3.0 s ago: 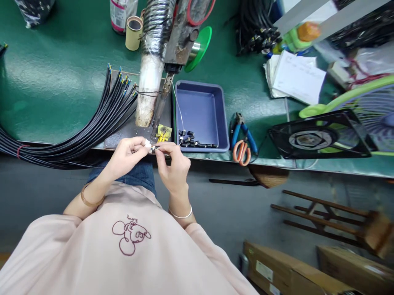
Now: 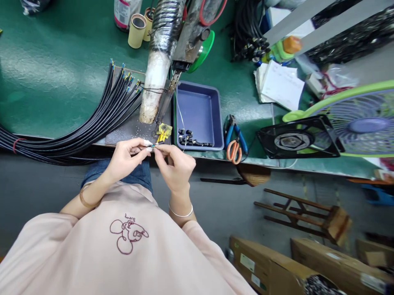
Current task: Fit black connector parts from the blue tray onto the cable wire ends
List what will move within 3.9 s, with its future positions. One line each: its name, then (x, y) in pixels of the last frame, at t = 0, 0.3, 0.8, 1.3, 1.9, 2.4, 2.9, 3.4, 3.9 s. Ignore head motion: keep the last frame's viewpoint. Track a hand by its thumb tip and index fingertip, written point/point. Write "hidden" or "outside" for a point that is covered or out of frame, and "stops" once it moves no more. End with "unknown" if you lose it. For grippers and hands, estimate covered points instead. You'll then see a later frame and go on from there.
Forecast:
black cable with coloured wire ends: (135, 151) (137, 152) (138, 148) (137, 137) (137, 135) (138, 136) (137, 137) stops
small black connector: (156, 147) (156, 146) (155, 141) (158, 133) stops
left hand: (153, 151)/(152, 148) (149, 150)/(150, 151) (152, 145)/(150, 147) (154, 138)/(151, 140) (153, 137)/(150, 139) (154, 138)/(149, 141) (152, 140)/(149, 142) stops
right hand: (156, 149)/(154, 148) (154, 147)/(153, 151) (190, 148)/(192, 144) (161, 142)/(160, 146) stops

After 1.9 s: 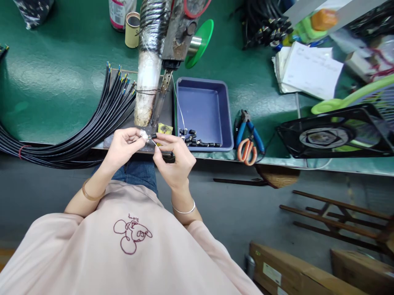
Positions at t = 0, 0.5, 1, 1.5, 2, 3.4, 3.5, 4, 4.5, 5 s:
bundle of black cables: (76, 146) (76, 146) (76, 146) (76, 146) (76, 146) (63, 151) (61, 152) (62, 148) stops
yellow pad with clip: (165, 129) (165, 129) (165, 129) (165, 129) (165, 129) (157, 132) (157, 132) (169, 132) (167, 135) (167, 135)
black cable with coloured wire ends: hidden hidden hidden hidden hidden hidden hidden (77, 115) (119, 180) (134, 149)
left hand: (149, 141)/(147, 142) (149, 142)/(146, 144) (149, 144)/(145, 146) (148, 142)/(146, 145) (147, 143)/(146, 146) (113, 120)/(115, 117) (110, 114)/(110, 111) (94, 136)/(95, 136) (124, 190)/(127, 183) (149, 158)/(144, 152)
right hand: (156, 147)/(155, 153) (156, 144)/(155, 150) (156, 146)/(154, 151) (156, 144)/(154, 150) (155, 145)/(153, 152) (155, 139)/(164, 149) (156, 140)/(164, 150) (162, 145)/(169, 158) (202, 140)/(202, 137) (203, 136)/(206, 140)

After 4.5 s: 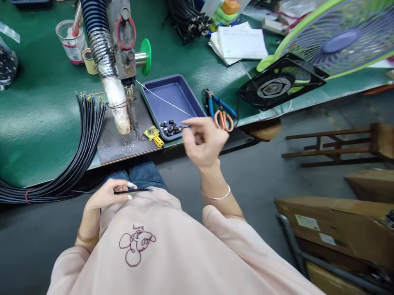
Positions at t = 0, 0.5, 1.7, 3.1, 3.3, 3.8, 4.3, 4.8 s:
black cable with coloured wire ends: (128, 191) (129, 158) (118, 157) (129, 157) (126, 154) (130, 159) (132, 160) (133, 162)
small black connector: hidden (180, 128) (191, 127) (148, 149) (151, 144) (146, 150) stops
left hand: (135, 199)/(136, 191) (144, 161)/(140, 158) (133, 161)/(125, 159) (142, 154)/(138, 156) (140, 152)/(134, 152) (143, 153)/(142, 155) (145, 156)/(145, 153) (142, 155)/(146, 159)
right hand: (180, 129)/(180, 128) (183, 126)/(187, 128) (187, 128)/(196, 130) (150, 151)/(148, 155) (154, 146)/(154, 151) (150, 155)/(148, 159) (148, 150)/(147, 150) (147, 151)/(148, 154)

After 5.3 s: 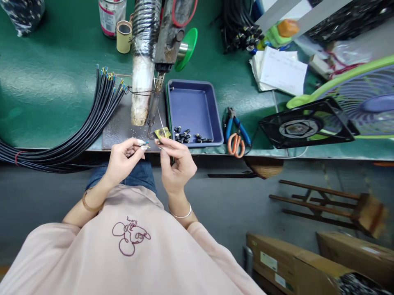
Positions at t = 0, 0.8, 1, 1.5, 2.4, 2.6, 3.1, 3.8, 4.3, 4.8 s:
black cable with coloured wire ends: (132, 152) (131, 150) (131, 146) (132, 146) (134, 141) (135, 140) (135, 141) (134, 144) (135, 141) (134, 144)
small black connector: (158, 142) (151, 144) (149, 145) (152, 143) (152, 136) (153, 135) (152, 137) (152, 138) (153, 136) (152, 140)
left hand: (148, 148)/(146, 150) (147, 145)/(148, 148) (148, 143)/(143, 149) (147, 145)/(145, 148) (150, 136)/(146, 141) (149, 135)/(146, 141) (148, 137)/(146, 142) (146, 141)/(144, 145) (146, 137)/(146, 140) (148, 141)/(144, 146)
right hand: (160, 151)/(158, 152) (151, 153)/(149, 154) (151, 152)/(148, 154) (153, 145)/(155, 150) (152, 140)/(152, 144) (152, 139)/(152, 143) (153, 141)/(152, 146) (151, 142)/(149, 146) (153, 139)/(150, 144) (153, 143)/(151, 147)

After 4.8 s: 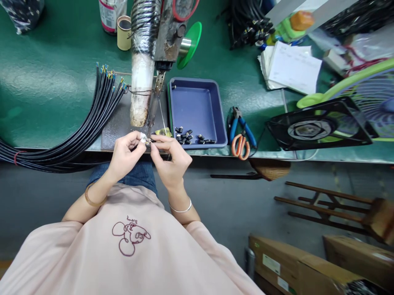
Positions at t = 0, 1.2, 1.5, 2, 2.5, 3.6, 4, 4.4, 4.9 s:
left hand: (147, 142)/(143, 147) (146, 145)/(141, 151) (145, 142)/(142, 147) (145, 142)/(143, 146) (146, 146)/(144, 147) (150, 143)/(145, 149) (149, 141)/(146, 143) (150, 141)/(144, 144) (148, 151)/(147, 153)
right hand: (153, 145)/(151, 149) (153, 145)/(150, 149) (153, 144)/(150, 148) (153, 145)/(151, 151) (155, 144)/(153, 150) (152, 143)/(154, 151) (151, 139)/(152, 147) (150, 142)/(151, 149) (166, 142)/(161, 141)

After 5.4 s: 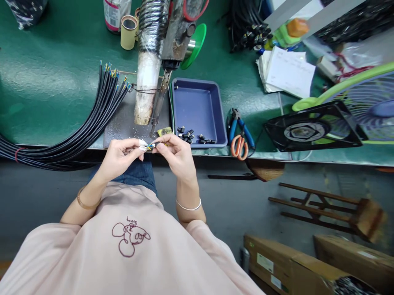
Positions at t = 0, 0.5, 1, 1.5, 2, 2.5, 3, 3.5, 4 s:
black cable with coloured wire ends: (130, 150) (131, 148) (131, 141) (133, 143) (132, 149) (130, 151) (130, 149) (132, 144) (132, 144)
small black connector: (155, 145) (153, 142) (154, 134) (155, 136) (154, 143) (153, 146) (153, 141) (155, 134) (156, 134)
left hand: (149, 149)/(146, 158) (149, 146)/(146, 153) (150, 139)/(146, 145) (149, 141)/(148, 145) (148, 147)/(148, 150) (146, 149)/(144, 157) (147, 146)/(147, 150) (149, 141)/(148, 145) (148, 140)/(150, 142)
right hand: (155, 144)/(152, 146) (155, 140)/(153, 147) (157, 134)/(153, 138) (158, 136)/(154, 140) (155, 140)/(153, 143) (152, 145)/(149, 145) (174, 147)/(175, 135) (157, 142)/(154, 146) (156, 141)/(153, 145)

